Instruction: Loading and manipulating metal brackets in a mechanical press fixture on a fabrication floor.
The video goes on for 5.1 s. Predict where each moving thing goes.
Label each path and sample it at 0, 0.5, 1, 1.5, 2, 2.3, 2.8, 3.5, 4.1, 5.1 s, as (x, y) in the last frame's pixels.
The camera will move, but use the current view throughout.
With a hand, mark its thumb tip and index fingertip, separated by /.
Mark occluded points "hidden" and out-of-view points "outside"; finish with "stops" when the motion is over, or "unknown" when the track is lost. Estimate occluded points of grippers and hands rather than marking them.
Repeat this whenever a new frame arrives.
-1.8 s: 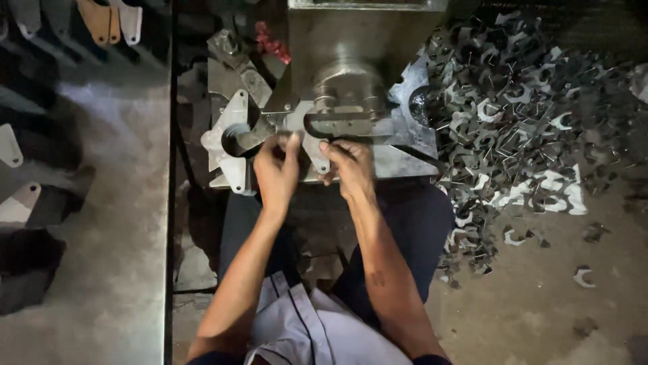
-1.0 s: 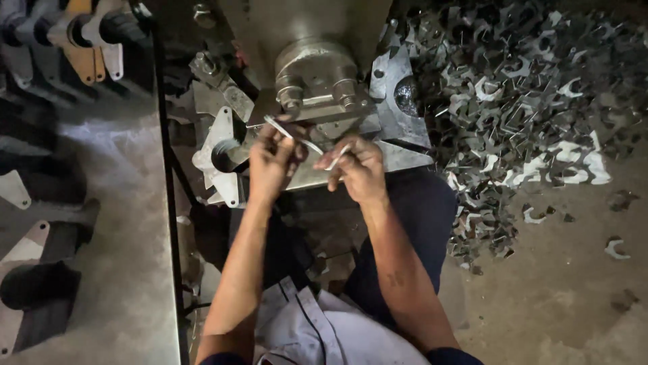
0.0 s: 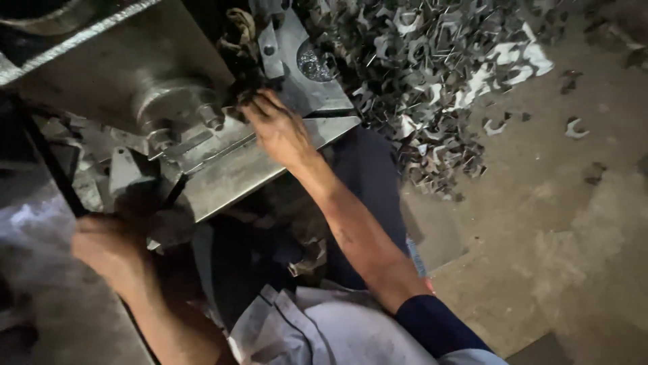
flat steel bracket with U-shaped notch: (122, 188) (187, 173) (208, 156) (202, 151) (202, 129) (188, 150) (204, 157) (227, 148) (247, 133) hidden
flat steel bracket with U-shaped notch: hidden (118, 198) (118, 198) (118, 198) (118, 198) (118, 198) (118, 198) (118, 198) (118, 198) (198, 153)
left hand: (116, 209)/(103, 233) (177, 172)/(177, 184) (193, 147)/(201, 163) (184, 143)/(196, 160) (216, 156)/(219, 162) (203, 175)/(214, 181) (216, 184)/(215, 182) (210, 145)/(213, 146) (154, 199)/(119, 198) (195, 149)/(200, 166)
right hand: (251, 119)/(240, 100) (343, 58)/(315, 55) (231, 165)/(231, 178) (219, 156)/(222, 174) (225, 146)/(229, 167) (214, 155)/(215, 172) (222, 156)/(229, 177) (267, 127)/(244, 130) (267, 148)/(247, 146) (343, 65)/(306, 76)

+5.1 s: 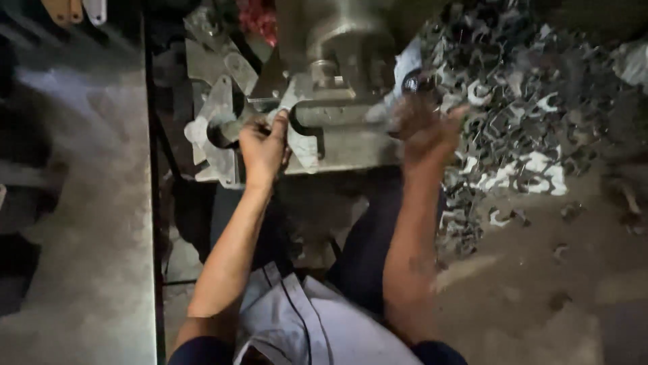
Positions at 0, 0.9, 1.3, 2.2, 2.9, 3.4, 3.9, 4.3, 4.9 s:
flat steel bracket with U-shaped notch: (286, 120) (300, 104) (314, 124) (352, 114) (508, 79) hidden hidden hidden hidden
flat steel bracket with U-shaped notch: (204, 130) (204, 130) (204, 130) (218, 115) (288, 115) (294, 118) (316, 109) (312, 127) (357, 113)
left hand: (285, 115)/(280, 131) (293, 144)/(280, 123) (297, 112)/(296, 111) (215, 128)/(197, 149) (285, 107)/(282, 124) (288, 110)/(282, 127) (316, 131)/(309, 105) (300, 119)/(307, 113) (251, 138)/(227, 124)
right hand: (454, 108)/(413, 101) (353, 117)/(313, 139) (367, 119)/(341, 109) (339, 129)/(350, 102) (458, 105)/(415, 88) (311, 133)/(307, 143) (360, 116)/(340, 116) (358, 145)/(344, 146) (352, 135)/(342, 127)

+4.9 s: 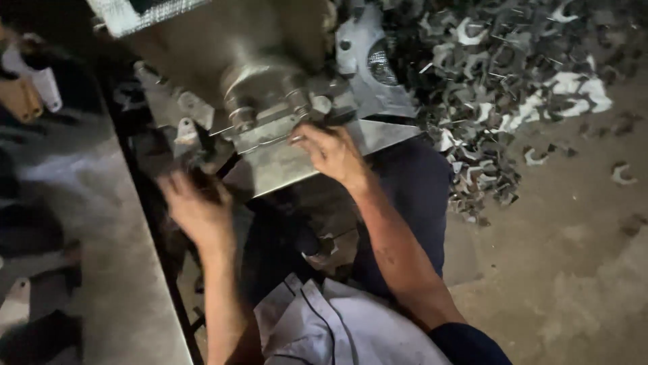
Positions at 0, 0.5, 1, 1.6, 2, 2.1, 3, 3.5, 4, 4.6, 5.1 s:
dark steel bracket with U-shaped notch: (186, 150) (184, 171) (225, 174) (261, 145) (265, 148) (265, 141) (243, 119) (289, 108) (297, 112) (295, 114) (303, 103)
flat steel bracket with U-shaped notch: hidden hidden (189, 178) (189, 178) (189, 178) (189, 178) (189, 178) (189, 178) (189, 178) (189, 178) (185, 160)
left hand: (212, 172)/(184, 165) (179, 169)/(171, 185) (218, 181)/(215, 190) (245, 140)/(252, 155) (246, 159)/(250, 164) (250, 161)/(252, 165) (255, 156)/(254, 158) (241, 140)/(234, 122) (290, 154)/(292, 147) (241, 167)/(234, 159) (182, 171)/(176, 193)
right hand: (308, 140)/(294, 135) (313, 113)/(312, 107) (334, 121)/(325, 129) (272, 159)/(276, 178) (277, 161)/(282, 182) (277, 157)/(279, 177) (268, 140)/(268, 150) (319, 113)/(306, 106) (296, 140)/(286, 137) (299, 136)/(287, 132) (300, 118)/(308, 100)

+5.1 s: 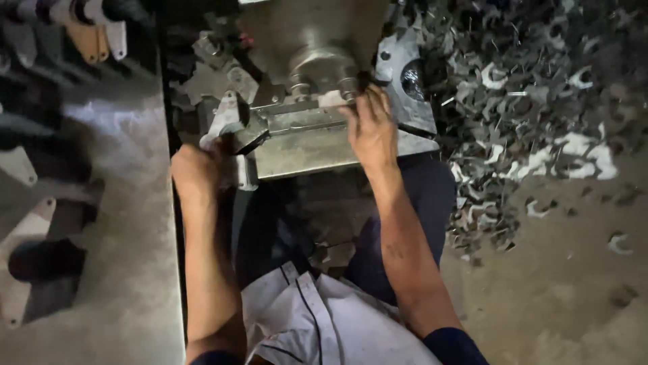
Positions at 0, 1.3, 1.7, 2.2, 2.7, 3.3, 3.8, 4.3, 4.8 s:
flat steel bracket with U-shaped notch: (221, 130) (291, 109) (289, 110) (314, 108) (311, 111) (337, 108) (348, 113) (377, 115) hidden
flat steel bracket with U-shaped notch: hidden (209, 138) (209, 138) (209, 138) (209, 138) (209, 138) (209, 138) (210, 131) (274, 128)
left hand: (217, 140)/(205, 160) (284, 135)/(282, 143) (285, 138)/(283, 140) (295, 126)/(293, 97) (303, 135)/(305, 125) (305, 141)/(310, 137) (219, 142)/(176, 137) (200, 133)/(188, 137) (271, 127)/(272, 143)
right hand: (344, 111)/(356, 95) (309, 120)/(309, 139) (303, 120)/(301, 139) (343, 110)/(332, 117) (322, 142)/(316, 144) (332, 135)/(319, 126) (318, 134)/(337, 109) (390, 106)/(387, 106) (305, 144)/(298, 165)

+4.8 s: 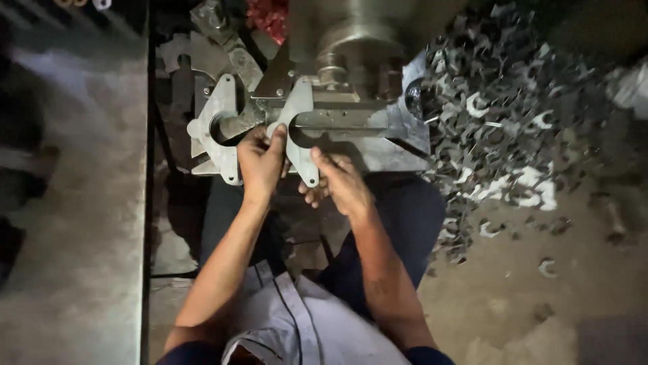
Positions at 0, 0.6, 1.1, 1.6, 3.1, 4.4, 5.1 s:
flat steel bracket with U-shaped notch: (286, 130) (290, 117) (288, 114) (320, 131) (344, 117) (351, 122) (350, 118)
left hand: (283, 128)/(282, 144) (287, 118)/(277, 137) (289, 144)/(280, 137) (296, 122)/(294, 126) (296, 152)/(299, 148) (305, 144)/(306, 143) (313, 153)/(313, 147)
right hand: (316, 151)/(305, 171) (312, 133)/(304, 158) (320, 121)/(304, 136) (367, 126)/(342, 112) (322, 151)/(329, 138) (334, 144)/(333, 137) (339, 142)/(331, 137)

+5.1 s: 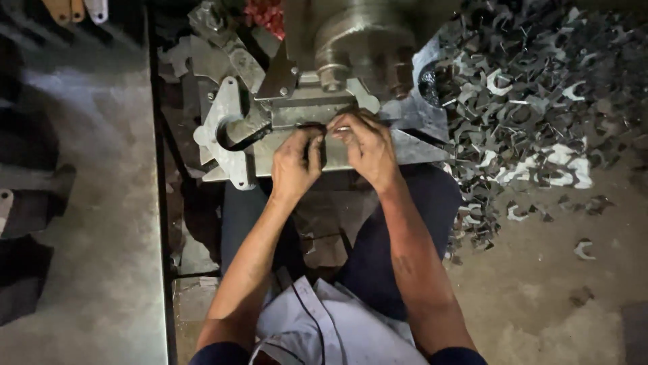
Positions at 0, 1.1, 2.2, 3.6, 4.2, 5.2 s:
flat steel bracket with U-shaped notch: (354, 101) (443, 112) hidden hidden hidden hidden
flat steel bracket with U-shaped notch: (212, 135) (201, 128) (280, 102) (319, 109) (344, 115) (363, 104)
left hand: (318, 140)/(317, 134) (209, 130)/(191, 145) (279, 123)/(270, 128) (312, 134)/(308, 123) (311, 140)/(313, 133) (196, 122)/(158, 113)
right hand: (343, 127)/(335, 123) (458, 105)/(452, 91) (297, 117)/(298, 140) (338, 139)/(325, 142) (339, 129)/(328, 122) (370, 112)/(373, 113)

